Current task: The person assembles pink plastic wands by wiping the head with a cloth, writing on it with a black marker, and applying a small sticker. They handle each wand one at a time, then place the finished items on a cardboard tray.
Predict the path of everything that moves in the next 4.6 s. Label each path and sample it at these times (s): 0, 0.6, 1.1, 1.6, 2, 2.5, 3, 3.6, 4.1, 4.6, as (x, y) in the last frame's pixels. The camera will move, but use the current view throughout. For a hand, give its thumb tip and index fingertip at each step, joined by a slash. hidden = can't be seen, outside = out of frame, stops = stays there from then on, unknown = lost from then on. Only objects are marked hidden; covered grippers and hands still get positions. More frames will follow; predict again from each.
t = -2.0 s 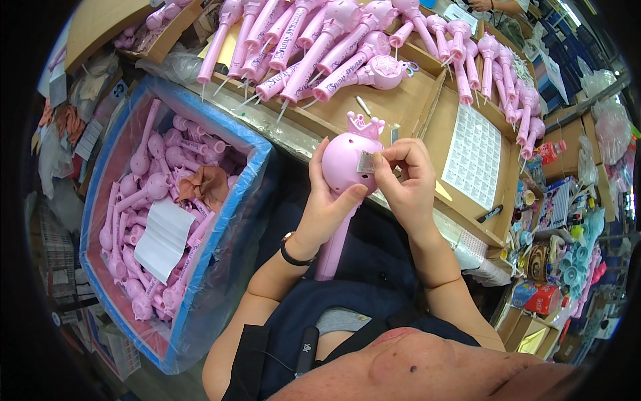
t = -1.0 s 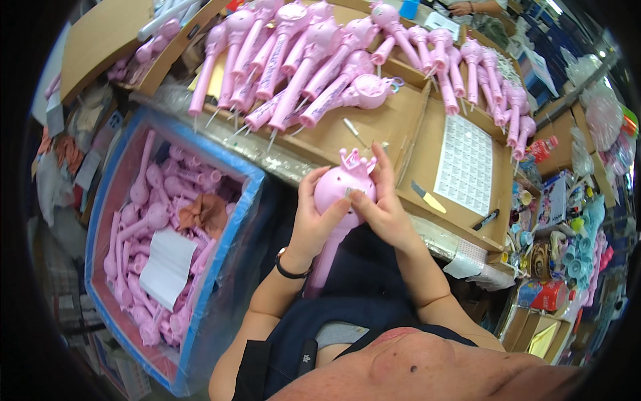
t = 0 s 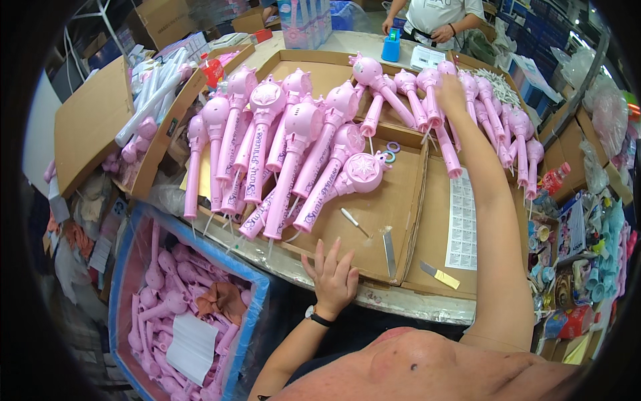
sheet of printed labels: (461, 221) (461, 221) (461, 221) (488, 221) (487, 228) (469, 235) (502, 232) (407, 312) (399, 300) (374, 329)
sheet of printed labels: hidden hidden hidden (469, 268) (469, 268) (499, 221) (526, 159) (408, 240) hidden hidden
left hand: (355, 268)/(351, 253) (350, 272)/(346, 260) (345, 264)/(343, 251) (349, 263)/(347, 252) (442, 257)/(440, 233) (447, 217)/(439, 213) (467, 201)/(475, 197) (353, 292)/(361, 292) (339, 292)/(354, 288) (319, 290)/(307, 273)
right hand: (435, 87)/(440, 82) (381, 83)/(389, 84) (491, 228)/(505, 227) (511, 221)/(503, 224) (509, 220)/(502, 217) (492, 217)/(489, 220) (535, 213)/(528, 205) (452, 305)/(447, 295) (457, 301)/(448, 291) (420, 340)/(420, 336)

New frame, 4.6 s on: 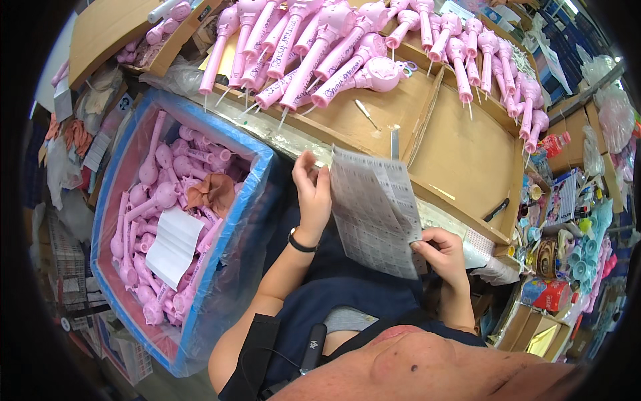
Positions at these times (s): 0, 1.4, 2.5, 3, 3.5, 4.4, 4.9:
sheet of printed labels: (373, 214) (435, 197) (471, 176) (473, 161) (473, 162) (418, 214) (387, 211)
blank white sheet: hidden (295, 217) (272, 202) (346, 177) (552, 232) hidden hidden
left hand: (322, 169)/(313, 153) (244, 211)/(256, 199) (210, 199)/(228, 186) (269, 143)/(292, 124) (436, 159)/(452, 164) (357, 218)/(379, 207) (338, 228)/(354, 217)
right hand: (413, 244)/(413, 240) (486, 177)/(482, 177) (505, 177)/(500, 177) (394, 242)/(386, 218) (556, 234)/(565, 227) (452, 133)/(459, 135) (448, 163)/(451, 148)

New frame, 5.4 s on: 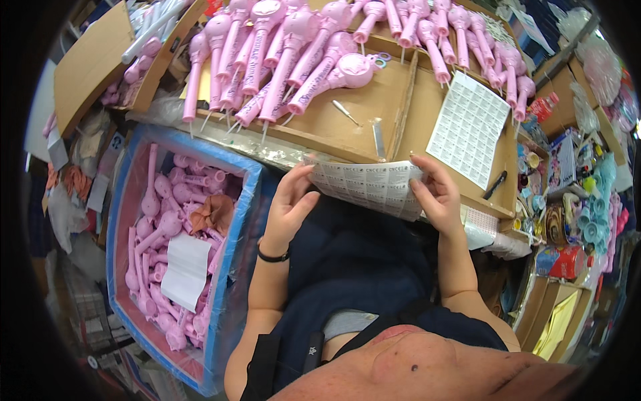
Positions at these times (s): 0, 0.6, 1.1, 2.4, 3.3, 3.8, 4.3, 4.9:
sheet of printed labels: (368, 187) (351, 202) (370, 215) (387, 193) (392, 182) stops
small white sticker piece: hidden hidden hidden hidden hidden (415, 153) (430, 112) (421, 121)
left hand: (311, 196)/(312, 175) (306, 194)/(297, 171) (367, 206)/(375, 196) (416, 151)/(413, 151) (411, 147)/(410, 145) (400, 141)/(404, 136) (401, 152)/(399, 147) (395, 146)/(389, 148)
right hand: (414, 184)/(415, 156) (400, 201)/(398, 187) (393, 211)/(389, 193) (428, 155)/(430, 150) (422, 155)/(425, 149) (426, 167)/(428, 161) (418, 154)/(433, 120) (415, 155)/(423, 128)

